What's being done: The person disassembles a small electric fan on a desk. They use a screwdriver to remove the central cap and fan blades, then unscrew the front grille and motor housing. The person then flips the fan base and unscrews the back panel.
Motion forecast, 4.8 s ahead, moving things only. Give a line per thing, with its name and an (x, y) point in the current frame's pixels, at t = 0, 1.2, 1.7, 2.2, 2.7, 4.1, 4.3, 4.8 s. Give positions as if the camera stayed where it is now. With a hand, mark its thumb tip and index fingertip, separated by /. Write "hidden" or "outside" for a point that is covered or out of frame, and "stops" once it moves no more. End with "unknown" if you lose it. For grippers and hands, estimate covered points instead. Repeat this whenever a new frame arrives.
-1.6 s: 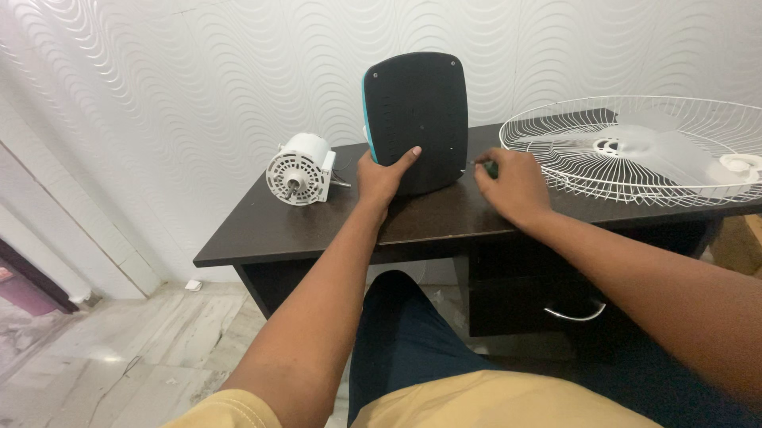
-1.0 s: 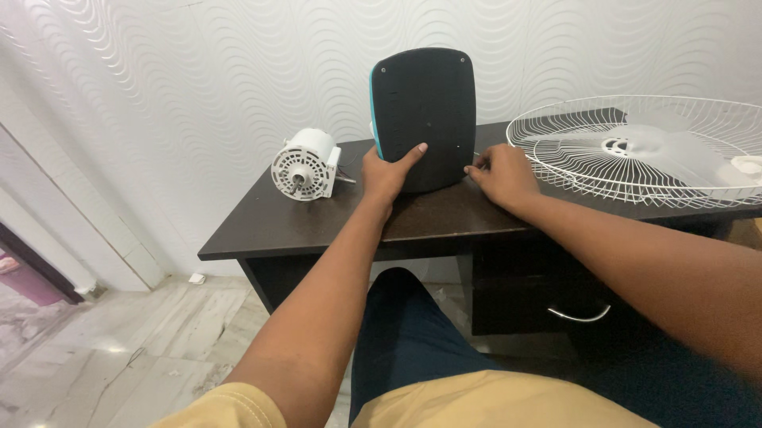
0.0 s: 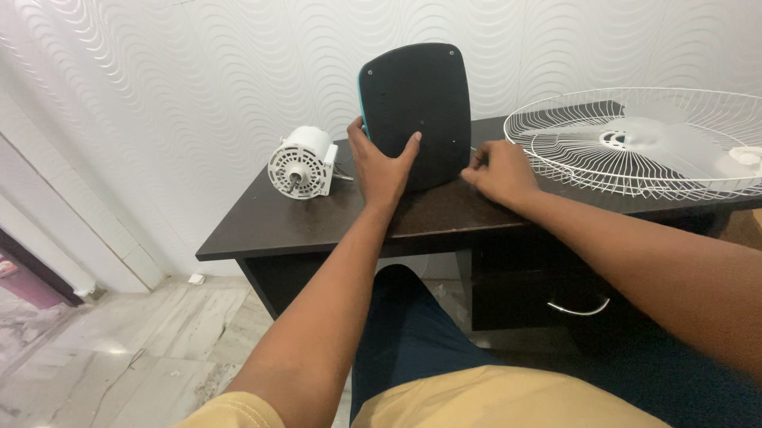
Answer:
teal fan base with black bottom panel: (416, 114) (413, 112) (413, 112) (413, 112) (413, 112) (413, 112) (417, 116) (434, 113)
green screwdriver: (476, 152) (473, 133) (479, 134) (482, 136) (484, 138) (465, 139) (482, 149) (492, 131)
left hand: (418, 137)/(364, 118) (478, 156)/(472, 160) (483, 159)/(476, 161) (487, 161)/(480, 162) (487, 162)/(480, 163) (430, 162)/(411, 155) (407, 164)/(349, 147) (392, 130)/(374, 108)
right hand: (469, 175)/(478, 171) (532, 103)/(537, 100) (562, 130)/(558, 126) (568, 162)/(562, 160) (570, 172)/(563, 170) (459, 140)/(454, 152) (477, 146)/(468, 152) (491, 141)/(480, 146)

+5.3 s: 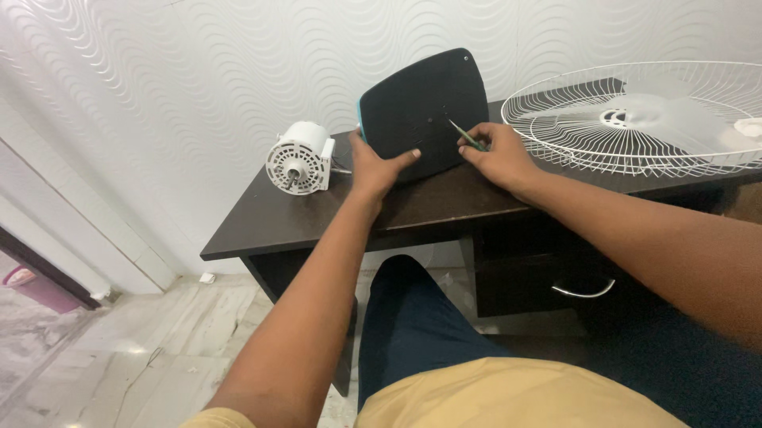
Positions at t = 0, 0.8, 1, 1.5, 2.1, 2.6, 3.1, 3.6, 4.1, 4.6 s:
teal fan base with black bottom panel: (423, 114) (424, 111) (421, 100) (414, 105) (429, 99) (422, 101) (435, 97) stops
green screwdriver: (468, 137) (471, 128) (469, 124) (459, 139) (458, 153) (500, 129) (498, 104) (489, 107) (484, 107) (489, 103)
small white knob bolt: hidden hidden (349, 124) (349, 124) (349, 124) (349, 124) (349, 124) (348, 145) (354, 150) (353, 150)
left hand: (418, 154)/(361, 123) (420, 173)/(371, 125) (397, 130)/(358, 107) (429, 147)/(390, 131) (427, 146)/(408, 133) (446, 153)/(403, 124) (448, 185)/(443, 150) (358, 147)/(345, 139) (345, 143)/(350, 145) (357, 153)/(345, 143)
right hand: (461, 150)/(462, 147) (468, 144)/(470, 132) (472, 140)/(475, 124) (461, 147)/(461, 136) (460, 150)/(458, 151) (481, 127)/(473, 122) (440, 152)/(480, 106) (449, 160)/(477, 107) (451, 159)/(473, 106) (453, 153)/(474, 105)

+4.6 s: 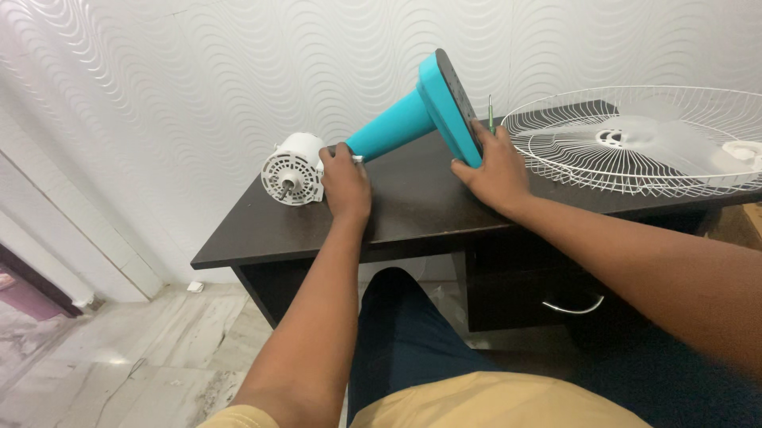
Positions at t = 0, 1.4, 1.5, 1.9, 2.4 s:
small white knob bolt: (357, 159) (353, 152) (357, 150) (377, 145) (410, 135)
left hand: (359, 162)/(347, 152) (353, 154)/(341, 141) (353, 154)/(350, 142) (355, 155)/(343, 143) (400, 125)/(398, 130)

